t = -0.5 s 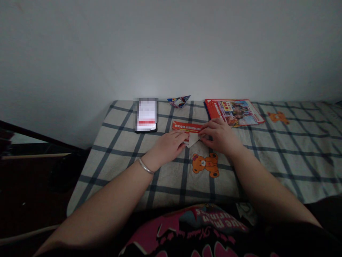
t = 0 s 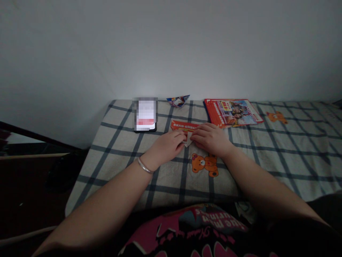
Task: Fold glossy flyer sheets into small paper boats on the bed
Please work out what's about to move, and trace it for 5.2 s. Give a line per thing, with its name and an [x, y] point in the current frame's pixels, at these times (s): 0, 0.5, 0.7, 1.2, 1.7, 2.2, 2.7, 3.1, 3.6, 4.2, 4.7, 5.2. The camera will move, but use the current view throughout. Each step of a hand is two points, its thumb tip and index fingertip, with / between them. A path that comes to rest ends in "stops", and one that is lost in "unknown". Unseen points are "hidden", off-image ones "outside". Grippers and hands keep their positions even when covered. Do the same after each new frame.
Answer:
partly folded glossy flyer sheet: [189, 133] [188, 132] [188, 131] [188, 131] [189, 128] [190, 126] [187, 130] stops
left hand: [182, 144]/[186, 142] [187, 139]/[183, 141] [188, 140]/[185, 144] [185, 138]/[182, 140] [179, 134]/[178, 136] [175, 132]/[177, 135] [180, 136]/[181, 137] [181, 139]/[181, 141] [177, 136]/[178, 138] [177, 138]/[179, 140] [178, 138]/[181, 141] [175, 137]/[182, 135]
right hand: [194, 141]/[191, 140] [194, 137]/[191, 139] [191, 139]/[189, 142] [196, 135]/[194, 138] [203, 131]/[202, 133] [211, 128]/[207, 127] [195, 137]/[193, 138] [192, 139]/[191, 141] [197, 136]/[195, 138] [198, 137]/[195, 137] [198, 139]/[195, 140] [201, 138]/[197, 138]

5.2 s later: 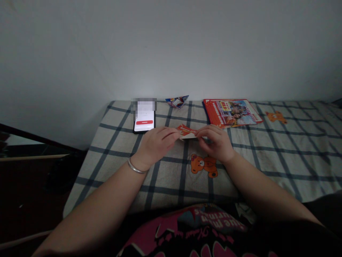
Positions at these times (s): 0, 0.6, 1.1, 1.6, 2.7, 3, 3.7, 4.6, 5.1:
left hand: [174, 137]/[181, 136] [180, 136]/[182, 132] [183, 139]/[182, 142] [182, 139]/[183, 142] [172, 132]/[174, 134] [170, 132]/[171, 135] [178, 140]/[179, 138] [185, 151]/[192, 145] [179, 142]/[184, 136]
right hand: [200, 138]/[196, 139] [193, 138]/[192, 138] [190, 141]/[188, 143] [189, 143]/[187, 145] [198, 140]/[197, 143] [202, 139]/[201, 142] [195, 144]/[194, 146] [195, 135]/[192, 126] [200, 135]/[196, 135]

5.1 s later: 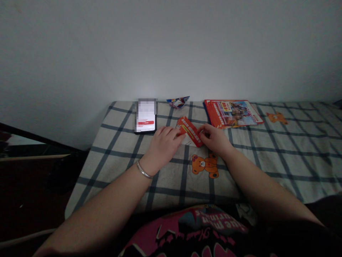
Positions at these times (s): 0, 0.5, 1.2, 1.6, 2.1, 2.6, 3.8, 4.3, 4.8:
partly folded glossy flyer sheet: [188, 133] [188, 134] [189, 134] [188, 133] [187, 136] [189, 137] [186, 140] stops
left hand: [180, 142]/[185, 137] [180, 144]/[185, 136] [185, 145]/[188, 139] [184, 146]/[187, 140] [177, 142]/[184, 139] [176, 141]/[181, 139] [181, 139]/[179, 136] [178, 136]/[176, 134] [178, 138]/[177, 133]
right hand: [201, 136]/[197, 135] [198, 142]/[192, 138] [192, 140]/[193, 136] [195, 137]/[191, 136] [195, 141]/[189, 134] [203, 140]/[199, 141] [192, 138]/[191, 137] [191, 137]/[190, 136] [192, 135]/[190, 134]

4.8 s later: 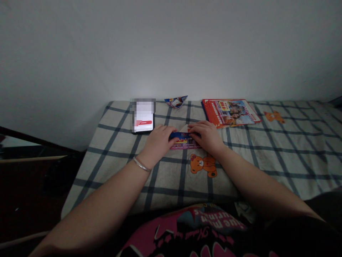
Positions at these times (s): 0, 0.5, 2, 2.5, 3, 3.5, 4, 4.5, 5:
partly folded glossy flyer sheet: [184, 138] [185, 137] [187, 138] [188, 137] [190, 137] [189, 138] [189, 132] [186, 132] [185, 133]
left hand: [177, 138]/[175, 132] [174, 136]/[177, 128] [181, 146]/[185, 141] [179, 146]/[183, 142] [177, 145]/[182, 142] [172, 143]/[176, 143] [174, 139]/[183, 137] [178, 142]/[183, 135] [171, 141]/[170, 141]
right hand: [190, 134]/[188, 134] [190, 133]/[191, 134] [193, 141]/[188, 141] [194, 141]/[190, 141] [204, 138]/[201, 138] [211, 138]/[207, 138] [210, 127]/[207, 128] [194, 138]/[186, 136] [197, 136]/[192, 136]

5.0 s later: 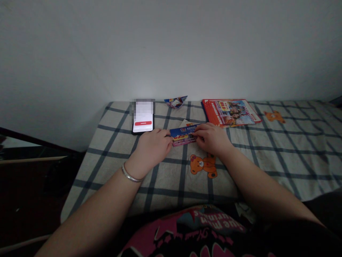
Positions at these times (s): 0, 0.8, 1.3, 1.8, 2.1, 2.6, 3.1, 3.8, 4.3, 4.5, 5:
partly folded glossy flyer sheet: [185, 133] [185, 133] [187, 133] [187, 133] [186, 133] [188, 135] [190, 140] [184, 129] stops
left hand: [171, 142]/[170, 142] [176, 143]/[177, 140] [172, 142]/[170, 142] [172, 140]/[168, 137] [176, 144]/[178, 134] [178, 144]/[181, 135] [181, 147]/[185, 135] [185, 149]/[187, 139] [178, 140]/[177, 141] [175, 140]/[175, 141] [170, 131]/[167, 126]
right hand: [197, 137]/[192, 136] [193, 138]/[189, 137] [207, 132]/[208, 135] [202, 132]/[201, 127] [191, 140]/[191, 123] [197, 136]/[193, 125] [196, 132]/[192, 127] [190, 141]/[192, 140] [191, 141]/[190, 142] [199, 133]/[196, 126] [198, 128]/[198, 130]

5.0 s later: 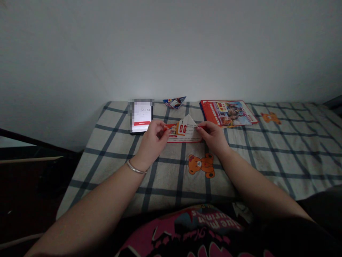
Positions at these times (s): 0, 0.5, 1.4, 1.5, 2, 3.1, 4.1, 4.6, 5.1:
partly folded glossy flyer sheet: [184, 130] [184, 139] [184, 139] [184, 139] [184, 136] [182, 134] [185, 133] [187, 134] [187, 134]
left hand: [168, 132]/[165, 127] [171, 138]/[174, 136] [178, 150]/[180, 143] [178, 151]/[179, 142] [180, 152]/[180, 142] [174, 137]/[174, 135] [178, 145]/[185, 140] [180, 147]/[188, 138] [182, 149]/[188, 139]
right hand: [197, 128]/[196, 130] [193, 134]/[192, 131] [188, 150]/[186, 137] [189, 151]/[186, 137] [189, 144]/[189, 145] [187, 135]/[189, 135] [189, 134]/[187, 127] [195, 134]/[194, 132] [198, 132]/[194, 131]

